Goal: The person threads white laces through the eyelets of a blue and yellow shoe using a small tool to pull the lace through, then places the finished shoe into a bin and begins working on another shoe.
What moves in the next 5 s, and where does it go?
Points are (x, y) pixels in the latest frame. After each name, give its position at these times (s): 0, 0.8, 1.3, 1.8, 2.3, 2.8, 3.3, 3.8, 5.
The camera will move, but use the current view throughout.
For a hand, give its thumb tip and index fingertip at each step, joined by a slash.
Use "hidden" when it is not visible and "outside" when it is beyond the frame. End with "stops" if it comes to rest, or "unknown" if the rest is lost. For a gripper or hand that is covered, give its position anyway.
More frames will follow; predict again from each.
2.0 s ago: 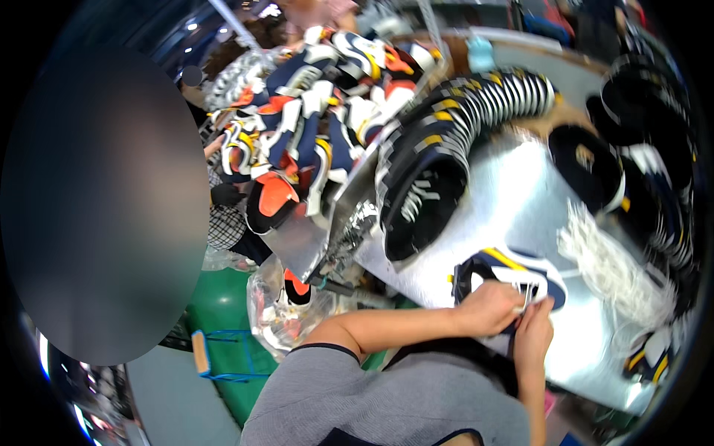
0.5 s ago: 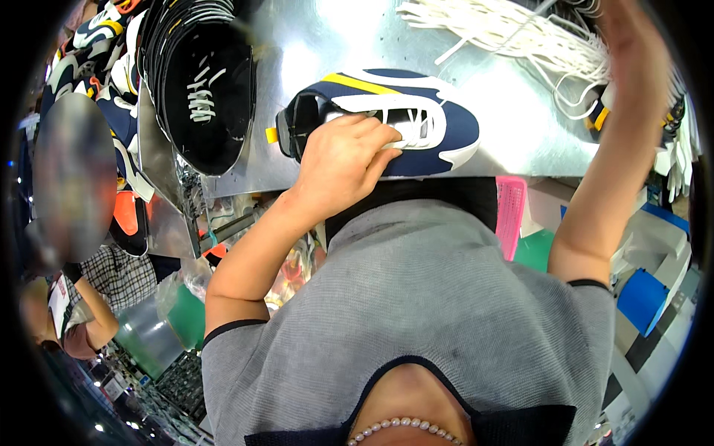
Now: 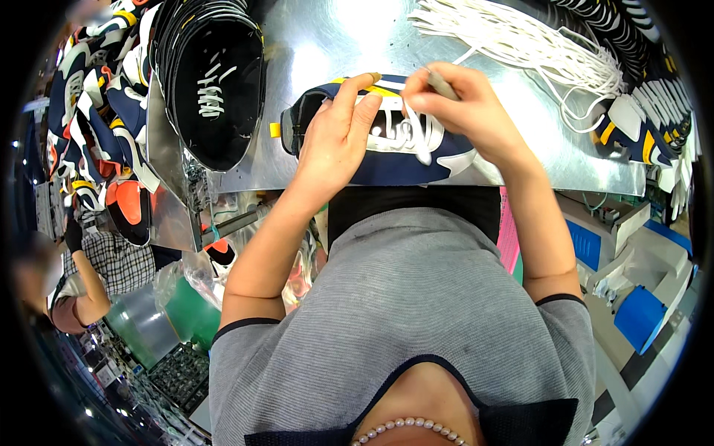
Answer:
navy, white and yellow shoe upper: (377, 129) (373, 123) (378, 121) (387, 120) (387, 118) (396, 101) (391, 109) stops
white shoelace: (406, 134) (407, 129) (399, 137) (415, 121) (402, 113) (418, 100) (413, 103) (399, 102) (407, 104)
small lacing hook tool: (441, 85) (437, 112) (443, 101) (449, 92) (424, 114) (450, 155) (432, 141) (437, 107) hidden
left hand: (375, 99)/(370, 82) (387, 114)/(367, 91) (384, 119)/(377, 92) (400, 113)/(377, 68) (403, 112)/(391, 77) (394, 90)/(381, 66) (377, 133)/(376, 116) (394, 132)/(380, 112) (394, 154)/(394, 128)
right hand: (415, 108)/(410, 105) (420, 110)/(426, 102) (400, 110)/(405, 100) (433, 88)/(438, 78) (415, 111)/(410, 102) (423, 152)/(422, 142) (406, 141)/(407, 144) (409, 109)/(415, 101) (409, 140)/(416, 142)

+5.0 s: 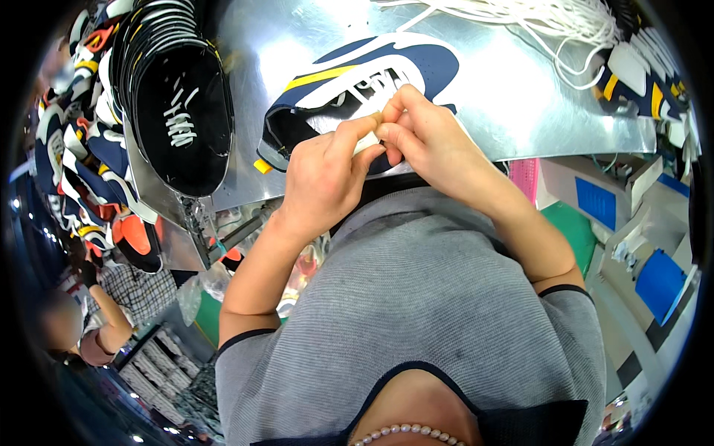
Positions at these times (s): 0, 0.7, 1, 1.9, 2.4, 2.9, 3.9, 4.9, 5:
navy, white and yellow shoe upper: (359, 100) (370, 101) (368, 108) (360, 99) (369, 111) (373, 120) (370, 94) (202, 126) (202, 127)
white shoelace: (379, 87) (386, 88) (375, 89) (388, 87) (399, 103) (396, 109) (410, 87) (194, 130) (194, 134)
small lacing hook tool: hidden (417, 127) (414, 103) (423, 64) (428, 46) (413, 66) (460, 49) hidden hidden
left hand: (373, 146)/(366, 119) (367, 133)/(354, 114) (376, 136)/(361, 118) (386, 145)/(383, 127) (377, 158)/(369, 130) (372, 148)/(384, 141) (317, 152)/(290, 126) (222, 57)/(182, 70) (231, 59)/(187, 69)
right hand: (385, 128)/(394, 128) (386, 130)/(392, 126) (380, 107)/(387, 101) (398, 133)/(404, 136) (401, 43)/(406, 41) (390, 76)/(389, 67) (435, 48)/(433, 45) (442, 41)/(442, 35) (442, 43)/(441, 37)

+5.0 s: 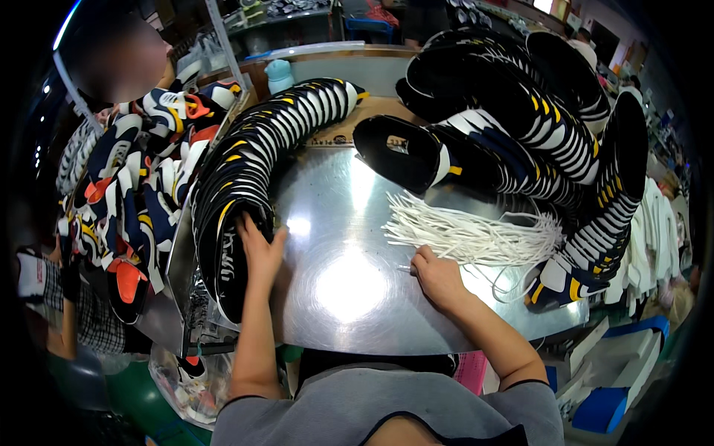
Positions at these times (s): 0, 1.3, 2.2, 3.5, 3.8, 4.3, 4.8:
navy, white and yellow shoe upper: (403, 153) (354, 281) (350, 282) (348, 296) (340, 300) (346, 279) (355, 273)
white shoelace: hidden hidden (397, 320) (384, 336) (374, 344) (372, 337) (375, 315)
small lacing hook tool: hidden hidden (409, 260) (391, 296) (408, 287) (432, 273) (414, 295)
left hand: (280, 227)/(247, 210) (315, 275)/(323, 265) (380, 244)/(383, 265) (374, 295)/(379, 286) (369, 303)/(373, 291) (358, 288)/(356, 278) (362, 301)/(361, 289)
right hand: (417, 271)/(418, 267) (443, 266)/(447, 270) (393, 258)/(396, 250) (392, 299)/(396, 293) (380, 291)/(386, 274) (398, 282)/(416, 262) (399, 293)/(398, 291)

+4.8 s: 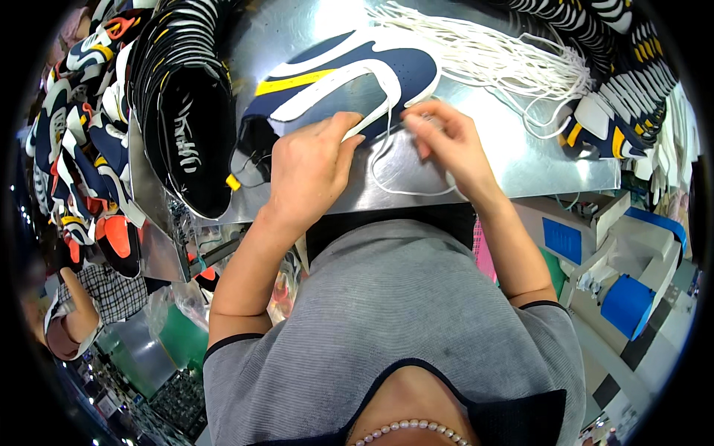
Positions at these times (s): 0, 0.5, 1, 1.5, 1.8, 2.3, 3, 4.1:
navy, white and yellow shoe upper: (340, 98) (279, 19) (366, 132) (370, 138) (375, 135) (366, 139) (394, 114) (378, 104)
white shoelace: (382, 156) (383, 90) (414, 150) (408, 132) (411, 149) (419, 153) (429, 159) (418, 163)
small lacing hook tool: (431, 123) (438, 126) (446, 129) (435, 123) (428, 154) (459, 143) (497, 130) (485, 116)
left hand: (360, 138)/(356, 122) (303, 49)/(290, 34) (376, 157)/(370, 138) (401, 138)/(383, 137) (398, 131)/(379, 133) (385, 157)/(392, 135) (388, 155)/(405, 147) (377, 109)/(377, 112)
right hand: (410, 120)/(407, 120) (455, 239)/(465, 235) (422, 140)/(421, 129) (419, 124)/(425, 112) (423, 155)/(427, 153) (395, 148)/(410, 135) (461, 141)/(480, 114) (453, 110)/(462, 110)

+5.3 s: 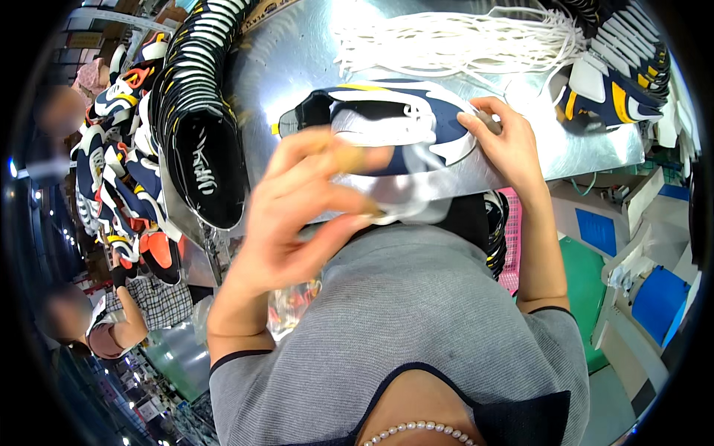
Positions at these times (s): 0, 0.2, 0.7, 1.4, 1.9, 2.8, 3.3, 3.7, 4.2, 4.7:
navy, white and yellow shoe upper: (377, 126) (390, 127) (368, 128) (372, 124) (377, 131) (374, 138) (377, 136) (375, 136) (369, 148) (364, 150)
white shoelace: (415, 167) (399, 138) (409, 147) (406, 148) (407, 170) (302, 125) (405, 139) (402, 137) (405, 149) (388, 177)
small lacing hook tool: (488, 120) (519, 116) (429, 108) (435, 123) hidden hidden (425, 154) (409, 165) (461, 157) (399, 156)
left hand: (324, 188)/(322, 174) (362, 130)/(361, 122) (369, 113)/(376, 124) (389, 119)/(380, 105) (384, 130)/(385, 133) (134, 197)/(133, 181) (385, 159)/(372, 136) (388, 164)/(373, 146) (385, 176)/(371, 164) (383, 185)/(371, 179)
right hand: (470, 113)/(480, 102) (483, 113)/(482, 98) (403, 114)/(410, 96) (415, 119)/(423, 120) (397, 123)/(405, 119) (413, 90)/(419, 87) (424, 160)/(427, 144) (410, 167)/(419, 160) (430, 173)/(435, 161) (388, 158)/(379, 147)

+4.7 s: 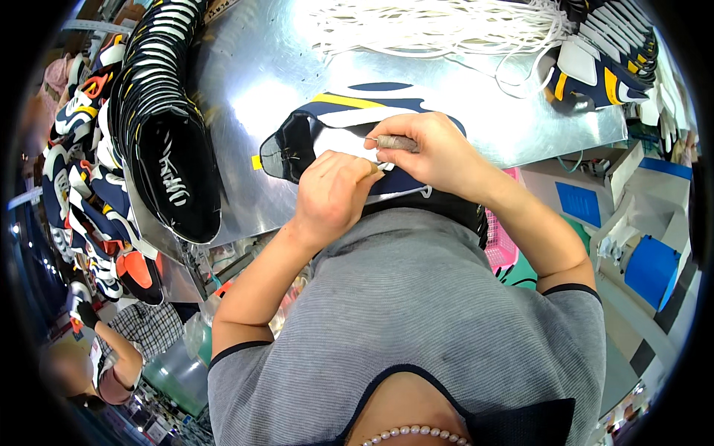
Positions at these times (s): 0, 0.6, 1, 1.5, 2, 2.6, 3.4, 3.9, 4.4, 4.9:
navy, white and yellow shoe upper: (359, 138) (347, 148) (345, 141) (349, 138) (357, 133) (366, 113) (358, 114) (356, 113) (361, 115) (356, 126)
white shoelace: (385, 166) (391, 146) (388, 144) (363, 146) (390, 129) (408, 112) (395, 115) (386, 107) (402, 110) (388, 129)
small lacing hook tool: (395, 143) (396, 102) (417, 131) (423, 115) (428, 101) (452, 166) (439, 158) (420, 106) (419, 139) (431, 158)
left hand: (378, 174)/(368, 170) (365, 133)/(337, 106) (358, 132)/(337, 111) (356, 150)/(347, 115) (335, 134)/(332, 103) (377, 139)/(373, 121) (371, 132)/(374, 110) (383, 134)/(368, 115) (388, 134)/(370, 127) (377, 154)/(368, 149)
right hand: (384, 145)/(372, 135) (369, 113)/(370, 108) (394, 130)/(402, 121) (364, 131)/(374, 108) (411, 102)/(416, 96) (428, 176)/(437, 170) (412, 167)/(410, 157) (402, 107)/(409, 92) (416, 142)/(425, 140) (415, 160)/(427, 140)

